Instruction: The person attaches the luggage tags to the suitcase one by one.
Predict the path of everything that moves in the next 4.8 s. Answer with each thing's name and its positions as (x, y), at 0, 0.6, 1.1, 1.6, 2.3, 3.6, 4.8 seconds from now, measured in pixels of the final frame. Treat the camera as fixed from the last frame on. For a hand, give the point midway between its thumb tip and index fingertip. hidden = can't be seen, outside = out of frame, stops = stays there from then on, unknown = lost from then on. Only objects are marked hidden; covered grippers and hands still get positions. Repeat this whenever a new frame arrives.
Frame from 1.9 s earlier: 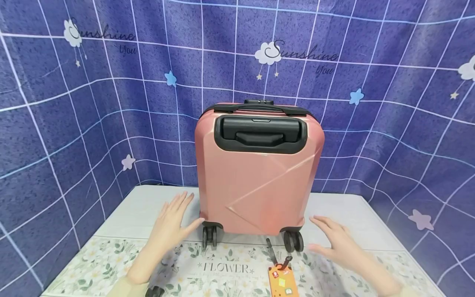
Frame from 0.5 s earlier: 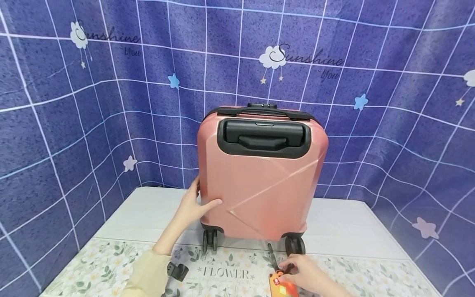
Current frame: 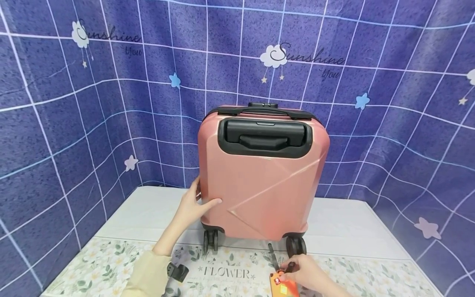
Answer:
orange luggage tag with black strap: (284, 289) (285, 289) (286, 289) (288, 288) (291, 288) (294, 280) (295, 265)
right hand: (276, 274) (276, 277) (278, 274) (281, 273) (285, 272) (289, 259) (294, 243)

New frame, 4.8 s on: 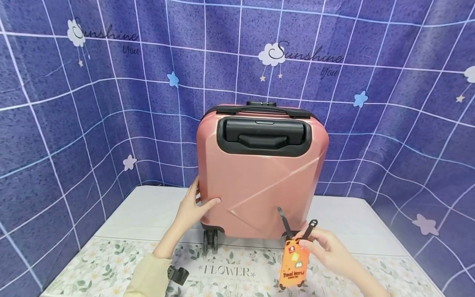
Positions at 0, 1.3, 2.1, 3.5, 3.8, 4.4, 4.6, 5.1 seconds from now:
orange luggage tag with black strap: (295, 263) (293, 242) (295, 224) (302, 183) (302, 172) (299, 158) (297, 156) (290, 146)
right hand: (294, 241) (293, 221) (293, 201) (303, 159) (300, 144) (293, 131) (288, 128) (281, 120)

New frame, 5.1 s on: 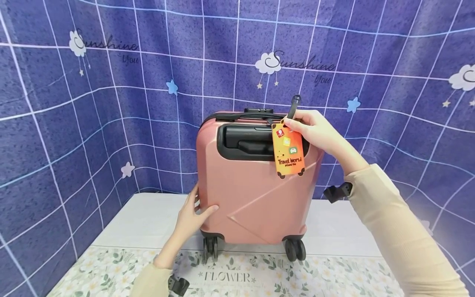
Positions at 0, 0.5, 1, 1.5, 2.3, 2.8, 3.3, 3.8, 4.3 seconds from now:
orange luggage tag with black strap: (288, 150) (283, 146) (279, 147) (281, 141) stops
left hand: (203, 194) (203, 194) (203, 194) (202, 195) (202, 195) (202, 197) (195, 193) (188, 180) (186, 167)
right hand: (279, 125) (277, 123) (278, 123) (274, 117) stops

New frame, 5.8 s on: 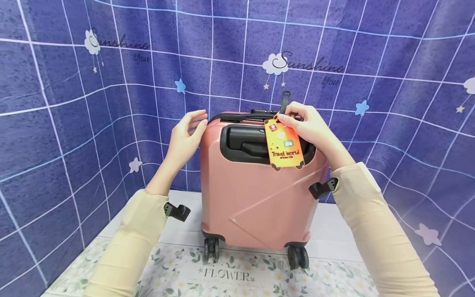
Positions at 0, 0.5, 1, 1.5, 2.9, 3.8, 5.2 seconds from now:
left hand: (200, 116) (218, 106) (239, 101) (255, 98) (256, 104) (259, 105) (260, 105)
right hand: (277, 120) (277, 121) (276, 122) (274, 121) (272, 120) (273, 119) (271, 108)

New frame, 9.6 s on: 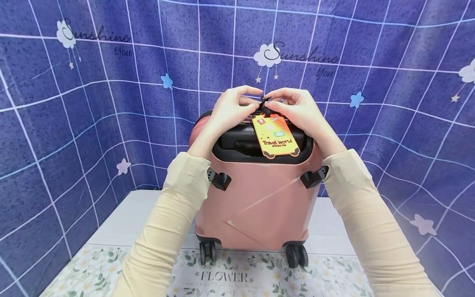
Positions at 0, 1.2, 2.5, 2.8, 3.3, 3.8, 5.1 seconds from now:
orange luggage tag with black strap: (275, 136) (273, 136) (272, 137) (270, 137) (264, 137) (262, 138) (258, 137)

